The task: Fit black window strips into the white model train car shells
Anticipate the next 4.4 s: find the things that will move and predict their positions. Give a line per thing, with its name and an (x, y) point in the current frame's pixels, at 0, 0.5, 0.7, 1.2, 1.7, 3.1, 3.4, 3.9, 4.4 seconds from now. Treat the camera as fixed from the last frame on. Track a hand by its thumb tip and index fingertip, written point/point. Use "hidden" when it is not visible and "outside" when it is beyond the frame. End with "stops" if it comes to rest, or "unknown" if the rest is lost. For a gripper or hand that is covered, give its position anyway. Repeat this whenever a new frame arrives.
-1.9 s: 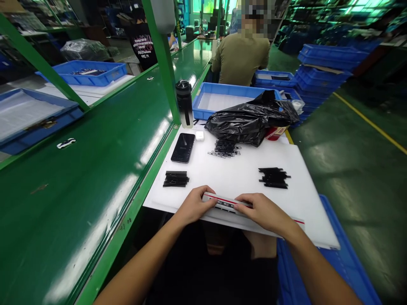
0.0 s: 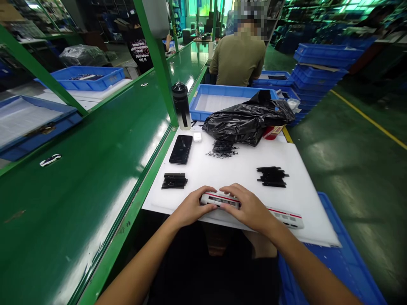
white model train car shell: (252, 210) (252, 211) (252, 209) (244, 206) (233, 205) (251, 206) stops
black window strip: hidden hidden hidden hidden hidden (228, 196) (229, 201) (223, 202) (226, 206)
right hand: (223, 204)/(218, 194) (231, 212)/(224, 202) (238, 213)/(233, 202) (240, 208)/(234, 197) (177, 174)/(180, 170) (233, 200)/(237, 195) (236, 206)/(236, 199) (231, 205)/(227, 201) (232, 206)/(230, 195)

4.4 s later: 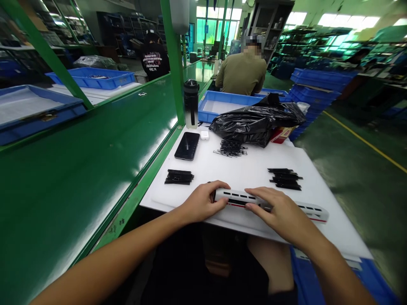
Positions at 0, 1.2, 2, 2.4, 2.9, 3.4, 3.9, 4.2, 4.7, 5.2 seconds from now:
white model train car shell: (271, 204) (272, 210) (272, 211) (275, 213) (273, 210) (263, 203) (265, 204) (266, 204) (265, 204) (262, 205)
black window strip: hidden hidden hidden hidden hidden hidden (279, 169) (256, 178) (235, 196) (235, 199)
left hand: (227, 200)/(230, 190) (230, 208)/(235, 195) (227, 211)/(237, 198) (229, 214)/(236, 197) (230, 209)/(235, 193) (226, 190)/(228, 188) (225, 189)/(227, 188) (223, 184)/(229, 187) (224, 192)/(229, 191) (224, 197)/(229, 193)
right hand: (247, 203)/(243, 192) (244, 210)/(241, 195) (252, 213)/(245, 200) (244, 212)/(241, 201) (250, 210)/(245, 197) (270, 175)/(267, 172) (282, 166)/(283, 169) (267, 178)/(265, 181) (239, 196)/(245, 194) (246, 200)/(251, 205)

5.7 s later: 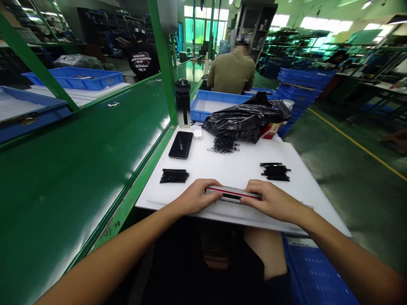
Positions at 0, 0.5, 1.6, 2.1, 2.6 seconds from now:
white model train car shell: (259, 200) (257, 195) (271, 204) (285, 193) (285, 189)
black window strip: (231, 196) (228, 188) hidden (241, 187) (238, 183)
left hand: (222, 194)/(225, 193) (224, 182)/(223, 184) (230, 205)/(227, 186) (226, 184)/(227, 184) (222, 180)/(225, 181)
right hand: (241, 198)/(248, 203) (237, 200)/(227, 188) (246, 207)/(242, 191) (266, 189)/(263, 185) (262, 187)/(259, 183)

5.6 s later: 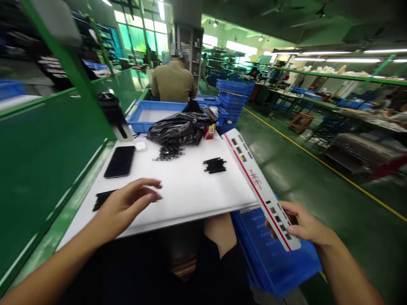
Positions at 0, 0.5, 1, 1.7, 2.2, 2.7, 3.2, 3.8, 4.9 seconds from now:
white model train car shell: (261, 188) (208, 163) (198, 186) (184, 190) (191, 188) (191, 190) (194, 192) (190, 187) (189, 190)
black slotted window frame strip: hidden hidden hidden hidden (167, 189) (167, 194) (171, 198) hidden hidden
black slotted window frame strip: hidden hidden hidden (152, 163) (152, 163) (152, 163) (152, 163) (152, 163) (169, 193)
left hand: (155, 187)/(161, 177) (200, 242)/(198, 203) (160, 195)/(163, 184) (156, 186)/(160, 184) (153, 185)/(162, 184) (159, 192)/(162, 187) (162, 196)/(163, 189) (158, 188)/(162, 187) (155, 189)/(165, 191)
right hand: (286, 230)/(272, 213) (198, 193)/(200, 186) (180, 211)/(185, 216) (169, 156)/(171, 157) (177, 189)/(175, 190) (174, 193)/(173, 191) (177, 196)/(175, 189) (175, 191)/(177, 186) (176, 189)/(181, 190)

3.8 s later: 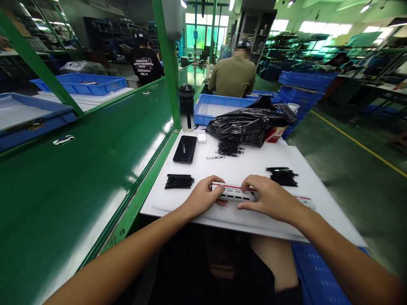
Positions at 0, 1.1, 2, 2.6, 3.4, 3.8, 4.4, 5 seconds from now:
white model train car shell: (262, 196) (265, 199) (266, 201) (268, 202) (265, 201) (265, 202) (265, 202) (266, 198)
black slotted window frame strip: (216, 158) (238, 195) (234, 197) (234, 196) (233, 198) (233, 199) (237, 200) (234, 190)
left hand: (226, 185)/(227, 184) (224, 185)/(231, 190) (228, 194)/(231, 194) (224, 187)/(231, 194) (228, 196)/(230, 195) (229, 197)/(229, 198) (232, 196)/(231, 198) (233, 200)/(233, 185)
right hand: (241, 193)/(243, 188) (248, 193)/(249, 195) (242, 196)/(245, 202) (243, 193)/(246, 203) (239, 196)/(245, 202) (240, 199)/(251, 200) (247, 199)/(245, 193) (247, 203)/(239, 191)

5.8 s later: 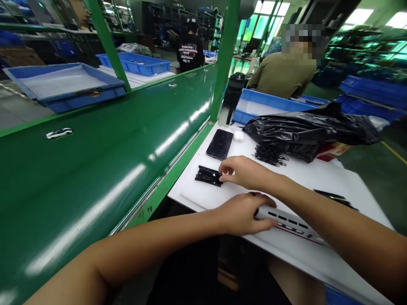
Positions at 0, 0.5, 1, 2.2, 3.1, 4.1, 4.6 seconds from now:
white model train car shell: (300, 227) (293, 225) (306, 221) (319, 226) (317, 225) (321, 237) (328, 241)
black window strip: hidden hidden (287, 186) (278, 213) (281, 213) hidden hidden
left hand: (278, 225)/(279, 208) (278, 227)/(279, 204) (270, 208)/(276, 199) (268, 198)/(274, 199) (272, 207)/(272, 199) (273, 228)/(280, 214) (268, 229)/(283, 216)
right hand: (222, 178)/(222, 175) (215, 182)/(217, 182) (292, 200)/(294, 192) (299, 227)/(292, 219) (296, 222)/(290, 216) (298, 235)/(293, 217) (286, 230)/(285, 214)

